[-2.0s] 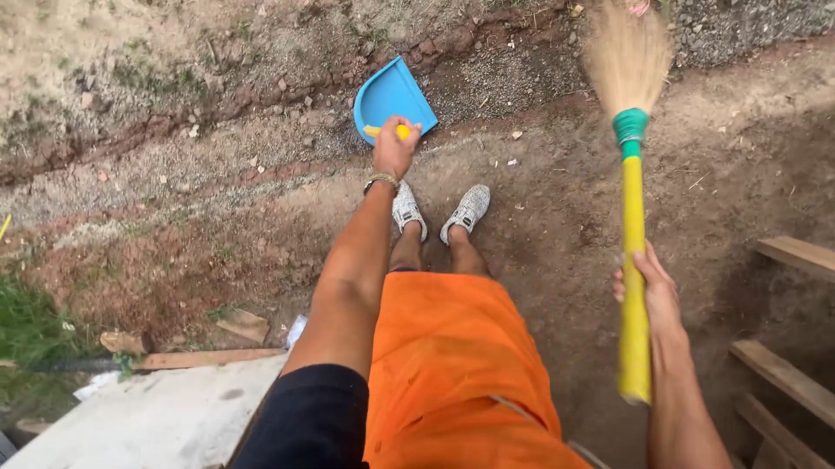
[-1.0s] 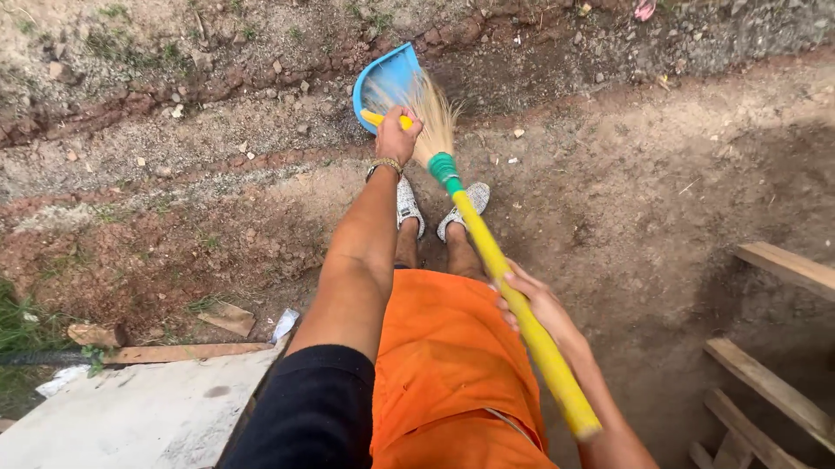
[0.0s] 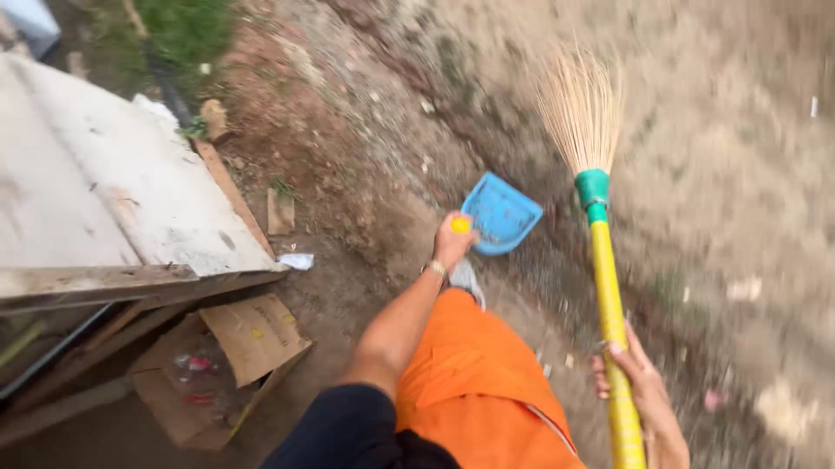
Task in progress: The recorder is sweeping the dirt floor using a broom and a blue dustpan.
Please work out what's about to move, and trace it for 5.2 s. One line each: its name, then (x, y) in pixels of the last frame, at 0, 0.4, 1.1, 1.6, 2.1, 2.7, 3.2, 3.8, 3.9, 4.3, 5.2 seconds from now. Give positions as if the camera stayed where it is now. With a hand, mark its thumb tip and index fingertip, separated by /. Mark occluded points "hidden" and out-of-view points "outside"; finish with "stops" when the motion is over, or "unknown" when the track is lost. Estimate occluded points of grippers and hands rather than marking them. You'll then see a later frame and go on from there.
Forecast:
straw broom with yellow handle: (601, 238) (547, 127) outside outside outside outside outside outside outside outside outside
blue dustpan with yellow handle: (500, 214) (438, 168) outside outside outside outside outside outside outside outside outside
left hand: (476, 235)/(469, 222) (412, 164)/(401, 158) (401, 11)/(388, 16) outside outside outside outside outside outside outside outside
right hand: (610, 347)/(619, 319) (577, 184)/(575, 173) outside outside outside outside outside outside outside outside outside

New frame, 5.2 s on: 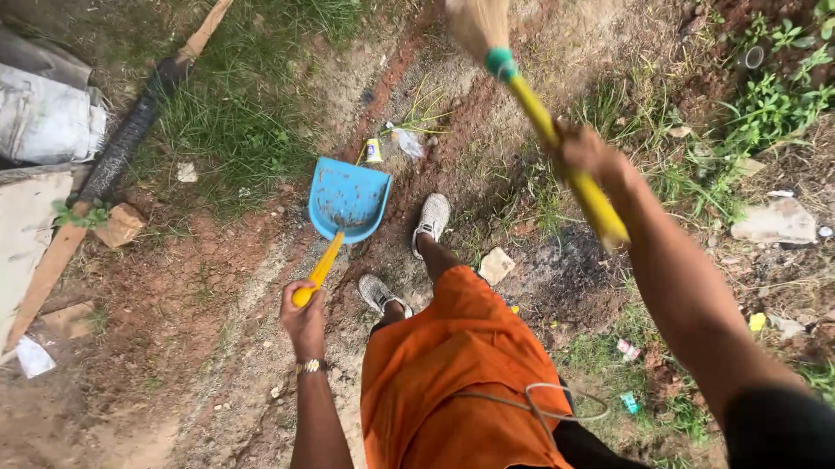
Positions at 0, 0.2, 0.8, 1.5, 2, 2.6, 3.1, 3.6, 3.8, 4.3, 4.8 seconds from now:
straw broom with yellow handle: (524, 96) (544, 155) (457, 253) (370, 370) (408, 324) (371, 450) outside outside (350, 446) outside outside
blue dustpan with yellow handle: (348, 199) (351, 192) (303, 263) (269, 332) (267, 378) (281, 373) (277, 393) (256, 424) (259, 421) (276, 414) (275, 426)
small yellow and white cup: (373, 151) (373, 151) (373, 151) (306, 265) (281, 321) (213, 430) (200, 454) (274, 362) stops
crumpled clear plastic wrapper: (407, 141) (407, 141) (407, 141) (407, 141) (407, 141) (340, 334) (341, 344) (342, 354) (342, 354) (342, 354) (333, 382)
beige cardboard scrap: hidden (420, 76) (358, 170) (288, 273) (299, 294) (247, 393) (251, 388) (265, 377) (265, 377) (268, 400) (282, 378)
left hand: (323, 287)/(313, 281) (331, 286)/(319, 281) (302, 326)/(287, 326) (293, 355)/(284, 353) (277, 402)/(267, 402) (261, 372)/(252, 372) (261, 385)/(249, 386) (254, 424)/(246, 426) (259, 416)/(248, 418) (259, 431)/(253, 425) (260, 430)/(249, 425)
right hand: (559, 148)/(564, 119) (597, 234)/(599, 196) (501, 329)/(504, 293) (414, 438)/(417, 397) (439, 380)/(439, 351) outside outside outside outside/(393, 467) outside outside

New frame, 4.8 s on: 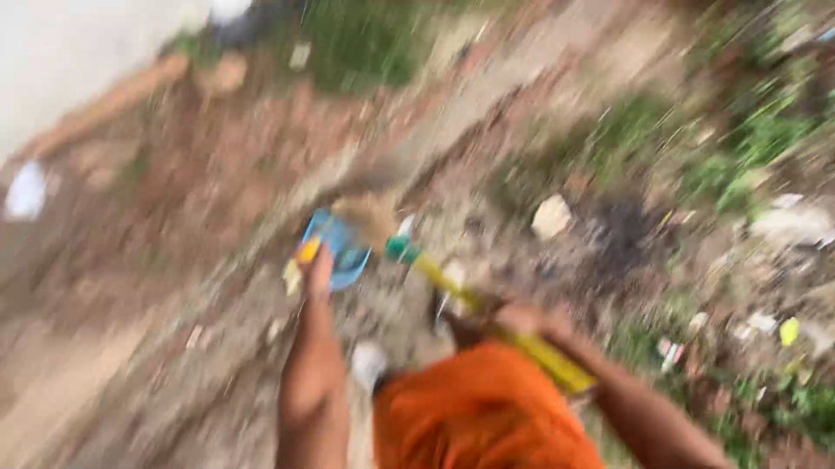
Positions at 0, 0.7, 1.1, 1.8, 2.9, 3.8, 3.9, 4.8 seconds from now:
straw broom with yellow handle: (433, 271) (495, 348) (487, 427) (320, 380) (361, 363) (326, 394) (326, 384) (298, 366)
blue dustpan with yellow handle: (335, 250) (326, 321) (302, 354) (214, 400) (276, 330) (268, 351) (269, 345) (220, 425)
small yellow and white cup: (292, 276) (292, 276) (292, 276) (267, 325) (306, 280) hidden hidden (207, 461)
crumpled clear plastic wrapper: (406, 228) (382, 305) (382, 305) (382, 305) (313, 313) (246, 377) (295, 326) (237, 358)
beige cardboard scrap: (353, 208) (347, 234) (347, 234) (347, 234) (347, 234) (280, 312) (284, 310) (244, 308)
thin yellow stick: hidden (313, 310) (285, 346) (192, 400) (265, 305) (229, 320) (228, 322) (164, 441)
green grass sprig: hidden (347, 321) (322, 350) (237, 392) (296, 329) (281, 358) (282, 358) (240, 408)
left hand: (320, 245)/(306, 242) (311, 342)/(298, 339) (274, 381)/(263, 377) (168, 449)/(159, 452) (254, 316)/(238, 316) (227, 330)/(215, 339) (226, 334)/(215, 344) outside
right hand: (506, 324)/(492, 303) (521, 420)/(523, 382) outside (395, 425)/(388, 383) (409, 399)/(407, 379) (395, 444)/(393, 404) (400, 437)/(396, 395) (396, 398)/(377, 357)

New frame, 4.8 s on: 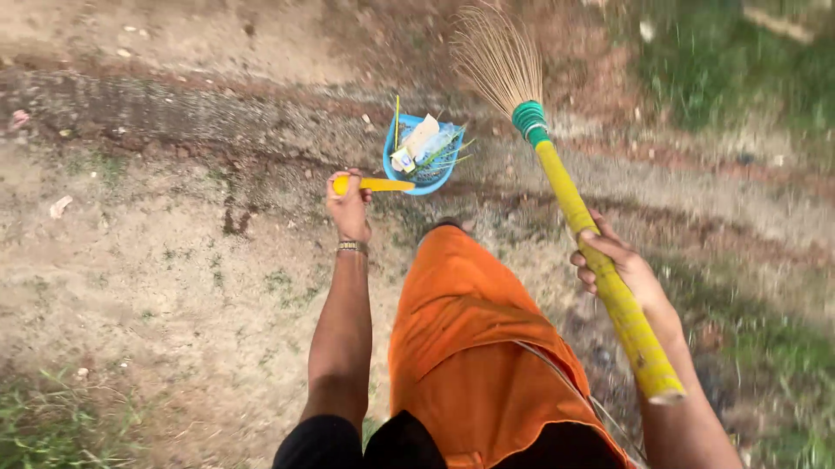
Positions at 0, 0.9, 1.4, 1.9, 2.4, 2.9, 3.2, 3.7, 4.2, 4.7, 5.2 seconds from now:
straw broom with yellow handle: (552, 162) outside outside outside outside outside outside outside outside outside outside
blue dustpan with yellow handle: (423, 154) outside outside outside outside outside outside outside outside outside outside
small yellow and white cup: (403, 160) outside outside outside hidden hidden hidden hidden hidden hidden hidden
crumpled clear plastic wrapper: (441, 141) outside outside outside hidden hidden hidden hidden hidden hidden hidden
beige cardboard scrap: (421, 134) outside outside outside hidden hidden hidden hidden hidden hidden hidden
thin yellow stick: (397, 124) outside outside hidden hidden hidden hidden hidden hidden hidden hidden
green grass sprig: (441, 159) outside outside outside outside outside outside outside hidden hidden hidden
left hand: (357, 176)/(350, 175) outside outside outside outside outside outside outside outside outside outside
right hand: (590, 239)/(585, 213) outside outside outside outside outside outside outside outside outside outside

